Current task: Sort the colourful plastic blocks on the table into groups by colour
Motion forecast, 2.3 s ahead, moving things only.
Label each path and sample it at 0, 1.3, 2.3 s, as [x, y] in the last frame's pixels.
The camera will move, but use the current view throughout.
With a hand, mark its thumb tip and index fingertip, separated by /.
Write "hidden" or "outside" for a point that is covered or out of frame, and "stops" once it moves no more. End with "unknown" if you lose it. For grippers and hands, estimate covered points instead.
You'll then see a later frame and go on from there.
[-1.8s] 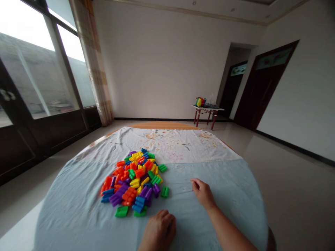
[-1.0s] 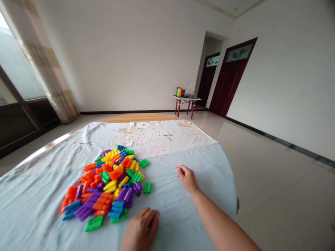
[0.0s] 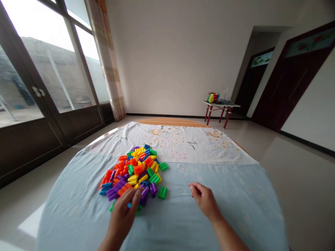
pile of colourful plastic blocks: [134, 176] [141, 174] [157, 174]
left hand: [140, 194]/[142, 191] [93, 180]/[97, 177] [99, 176]/[102, 175]
right hand: [191, 186]/[188, 187] [95, 185]/[98, 177] [150, 181]/[150, 178]

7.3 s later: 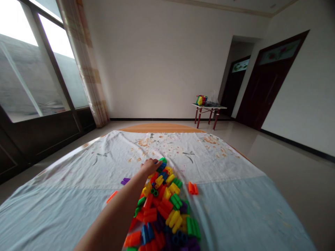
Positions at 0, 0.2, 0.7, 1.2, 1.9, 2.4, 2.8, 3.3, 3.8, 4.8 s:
pile of colourful plastic blocks: [162, 209] [160, 212] [163, 220] [162, 229] [161, 220] [155, 225] [155, 233] [155, 241] [159, 238] [154, 235]
left hand: [160, 165]/[158, 162] [169, 178]/[167, 177] [138, 177]/[136, 174] [110, 199]/[118, 194] [110, 216]/[118, 208] [113, 218]/[120, 210] [113, 219]/[119, 208] [112, 214]/[120, 206] [133, 221]/[137, 204] outside/[144, 244]

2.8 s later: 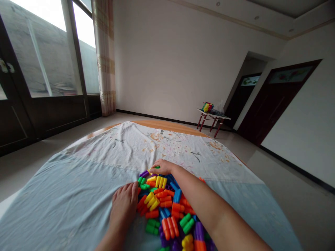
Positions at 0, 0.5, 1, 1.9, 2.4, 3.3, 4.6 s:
pile of colourful plastic blocks: [169, 209] [173, 212] [175, 211] [172, 207] [172, 207] [162, 216] [162, 216]
left hand: [136, 191]/[139, 185] [137, 187]/[139, 184] [155, 195]/[154, 184] [163, 250]/[168, 210] outside/[195, 240] [145, 198]/[142, 189] [124, 195]/[126, 193]
right hand: [150, 174]/[151, 170] [173, 172]/[170, 173] [192, 175]/[186, 176] unknown

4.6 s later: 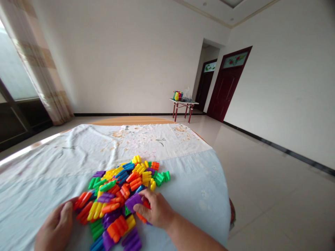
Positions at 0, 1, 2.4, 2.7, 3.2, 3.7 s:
green three-peg block: hidden hidden [142, 181] [144, 182] [158, 175] [164, 178]
right hand: [135, 208]/[136, 198] [137, 172]/[141, 164] [147, 184]/[146, 175] [143, 184]/[141, 177] [164, 172]/[161, 170] [165, 182]/[163, 173]

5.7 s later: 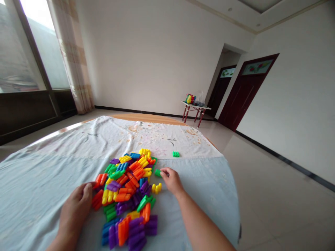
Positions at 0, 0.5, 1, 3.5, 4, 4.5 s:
green plastic block: [159, 173] [165, 179] [166, 179] [157, 182] stops
yellow plastic block: [157, 188] [157, 188] [157, 188] [195, 154] stops
right hand: [161, 173]/[159, 172] [169, 170]/[168, 169] [161, 182]/[165, 173] [195, 158]/[195, 155] [198, 155]/[199, 152] [165, 173]/[164, 168]

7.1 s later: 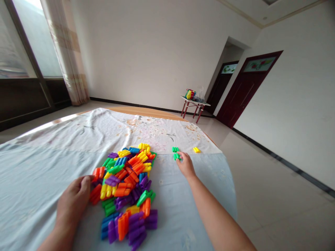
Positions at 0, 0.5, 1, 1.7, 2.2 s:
purple plastic block: [144, 182] [149, 181] [163, 178] [167, 180] [167, 180]
right hand: [177, 160]/[176, 154] [150, 189]/[148, 173] [170, 180]/[165, 178] [168, 170]/[169, 163] [176, 160]/[177, 155]

